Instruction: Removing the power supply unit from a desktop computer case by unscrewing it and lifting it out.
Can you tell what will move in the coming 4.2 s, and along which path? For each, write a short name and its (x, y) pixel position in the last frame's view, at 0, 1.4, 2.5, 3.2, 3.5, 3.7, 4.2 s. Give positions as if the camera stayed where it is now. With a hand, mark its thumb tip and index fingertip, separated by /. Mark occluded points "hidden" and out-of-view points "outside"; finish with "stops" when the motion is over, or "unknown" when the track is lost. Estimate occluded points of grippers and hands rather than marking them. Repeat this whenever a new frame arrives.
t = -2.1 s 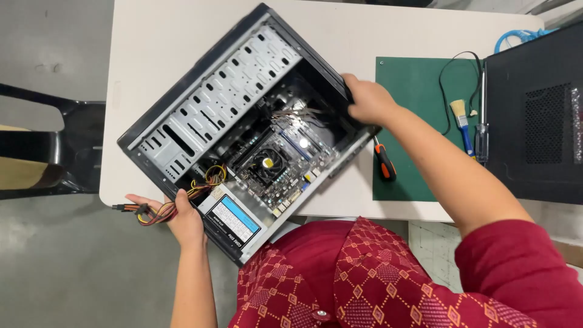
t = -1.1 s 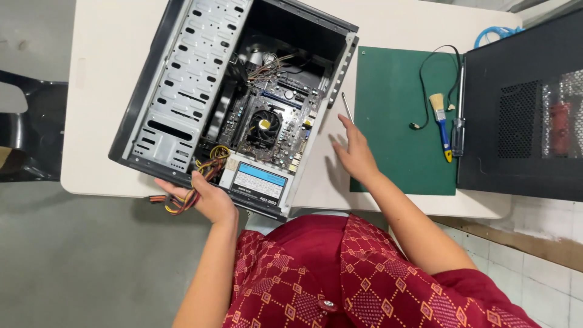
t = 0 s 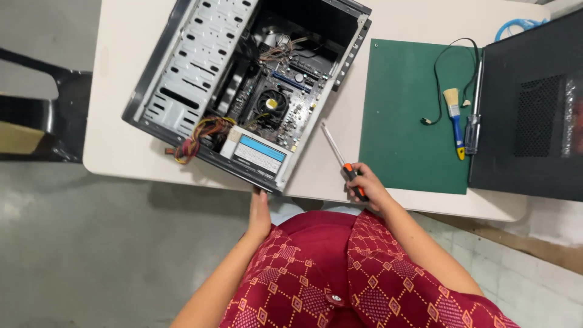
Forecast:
open desktop computer case: (248, 75) (254, 98) (254, 98) (241, 82) (240, 72) (238, 76) (236, 80)
orange and black screwdriver: (345, 165) (354, 189) (353, 189) (336, 177) (339, 173) (342, 172) (342, 176)
left hand: (261, 189)/(261, 181) (312, 168)/(313, 161) (294, 215)/(300, 156) (266, 192)/(286, 146) (288, 198)/(293, 147) (306, 179)/(299, 150) (316, 169)/(327, 174)
right hand: (349, 183)/(348, 168) (347, 190)/(341, 185) (345, 185)/(344, 192) (347, 190)/(351, 186) (345, 190)/(350, 184) (346, 191)/(350, 185) (348, 195)/(350, 186)

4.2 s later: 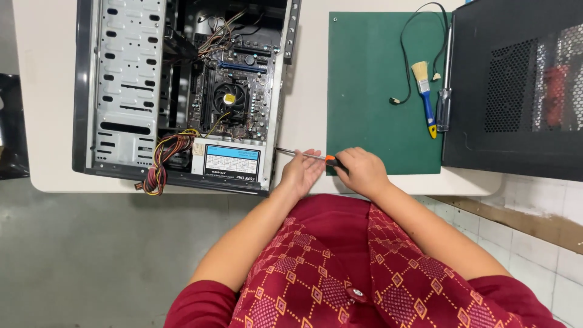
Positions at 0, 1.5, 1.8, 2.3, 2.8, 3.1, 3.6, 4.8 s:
orange and black screwdriver: (323, 159) (323, 159) (323, 160) (323, 162) (323, 160) (322, 161) (325, 162) (327, 177)
left hand: (299, 151)/(312, 152) (297, 149)/(302, 150) (298, 147)/(301, 154) (300, 149)/(300, 155) (298, 147)/(298, 154) (297, 150)/(297, 152) (302, 149)/(302, 154) (302, 169)/(304, 169)
right hand: (338, 169)/(338, 159) (347, 167)/(346, 158) (343, 174)/(343, 158) (344, 171)/(343, 161) (344, 170)/(344, 157) (344, 164)/(344, 163) (346, 168)/(344, 164) (347, 184)/(342, 177)

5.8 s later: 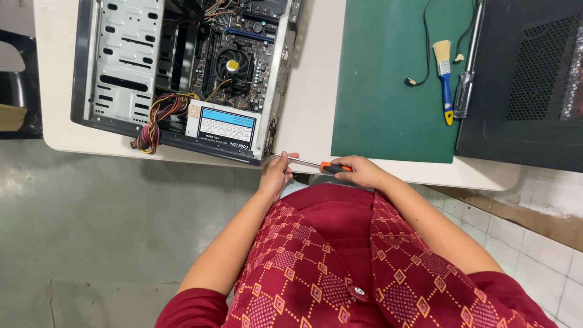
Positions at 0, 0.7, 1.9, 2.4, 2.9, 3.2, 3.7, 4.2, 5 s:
left hand: (286, 152)/(297, 155) (287, 153)/(293, 161) (267, 135)/(258, 126) (270, 133)/(265, 130) (298, 155)/(312, 167) (299, 155)/(313, 164) (297, 153)/(310, 164) (299, 151)/(309, 161) (300, 149)/(301, 162)
right hand: (335, 178)/(329, 166) (335, 179)/(328, 167) (333, 173)/(330, 164) (336, 172)/(339, 164) (338, 170)/(340, 173) (341, 165)/(347, 155) (355, 163)/(351, 161) (355, 164)/(349, 160) (358, 161)/(354, 155)

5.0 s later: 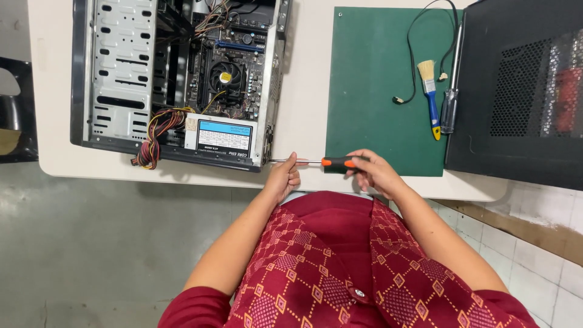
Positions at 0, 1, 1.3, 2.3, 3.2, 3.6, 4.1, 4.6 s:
orange and black screwdriver: (319, 162) (320, 170) (319, 171) (318, 169) (320, 166) (320, 165) (338, 162) (352, 156)
left hand: (297, 153)/(298, 165) (300, 160)/(301, 171) (299, 158)/(296, 171) (298, 156)/(300, 169) (293, 155)/(304, 168) (294, 155)/(299, 164) (311, 168)/(316, 163) (298, 139)/(312, 145)
right hand: (354, 161)/(349, 155) (348, 172)/(345, 172) (346, 172)/(342, 171) (345, 176)/(343, 168) (358, 158)/(346, 158) (350, 176)/(349, 163) (371, 170)/(373, 164) (386, 166)/(391, 160)

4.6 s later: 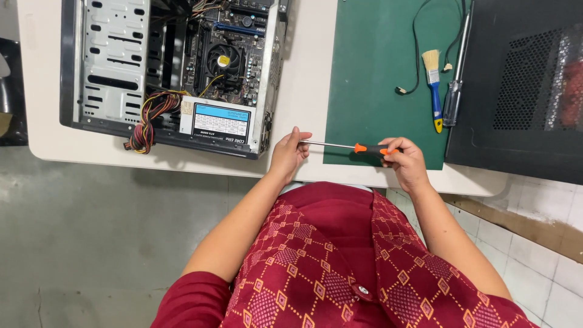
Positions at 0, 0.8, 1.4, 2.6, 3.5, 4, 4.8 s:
orange and black screwdriver: (352, 147) (349, 131) (327, 128) (331, 123) (328, 126) (328, 127) (332, 121)
left hand: (297, 128)/(310, 135) (303, 123)/(312, 125) (289, 113)/(301, 112) (298, 112)/(314, 118) (296, 112)/(315, 114) (296, 112)/(317, 121) (308, 112)/(325, 124)
right hand: (386, 158)/(391, 152) (386, 146)/(394, 141) (363, 141)/(369, 135) (362, 141)/(369, 135) (376, 126)/(369, 119) (378, 118)/(366, 120) (371, 131)/(382, 120)

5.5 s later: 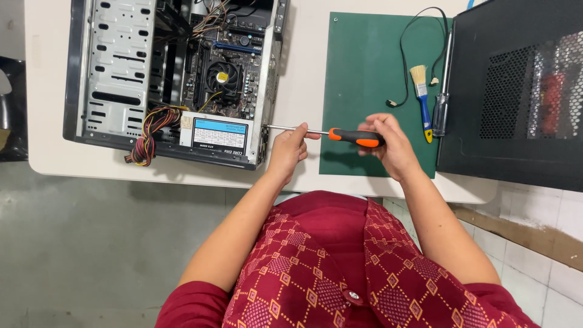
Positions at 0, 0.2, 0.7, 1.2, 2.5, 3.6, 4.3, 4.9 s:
orange and black screwdriver: (326, 134) (327, 133) (329, 131) (328, 133) (357, 141) (327, 160) (318, 161) (320, 164)
left hand: (306, 125)/(319, 135) (307, 127)/(318, 134) (308, 121)/(319, 133) (310, 124)/(318, 136) (284, 118)/(311, 117) (287, 151)/(304, 153) (277, 147)/(297, 152) (300, 155)/(314, 167)
right hand: (377, 125)/(370, 123) (370, 132)/(367, 129) (363, 140)/(363, 126) (357, 154)/(364, 128) (397, 142)/(387, 134) (368, 158)/(361, 149) (356, 165)/(352, 152) (367, 163)/(358, 154)

